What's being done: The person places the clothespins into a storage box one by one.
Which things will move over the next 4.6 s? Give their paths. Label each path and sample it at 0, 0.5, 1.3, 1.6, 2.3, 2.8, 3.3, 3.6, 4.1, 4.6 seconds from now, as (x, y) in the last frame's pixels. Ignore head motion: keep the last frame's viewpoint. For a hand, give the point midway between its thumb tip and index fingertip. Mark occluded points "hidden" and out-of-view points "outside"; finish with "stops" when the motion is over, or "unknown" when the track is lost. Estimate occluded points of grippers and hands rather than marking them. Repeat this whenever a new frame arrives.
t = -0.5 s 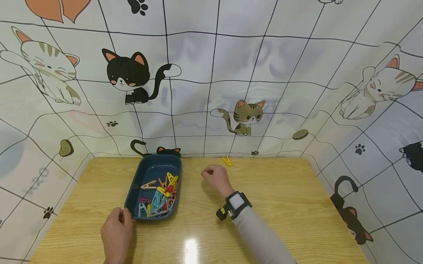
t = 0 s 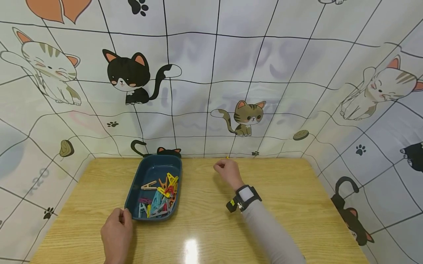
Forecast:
yellow clothespin: hidden hidden hidden hidden hidden hidden hidden (220, 161) (216, 164) (212, 168)
right hand: (217, 166) (224, 162) (228, 161) (228, 161) (229, 159) (227, 161) (223, 162) (221, 161) (219, 162) (214, 166)

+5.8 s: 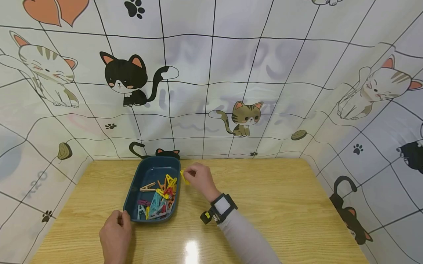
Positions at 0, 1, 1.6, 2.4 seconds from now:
yellow clothespin: (184, 177) (168, 180) (161, 177) (161, 177)
right hand: (187, 173) (172, 179) (173, 178) unknown

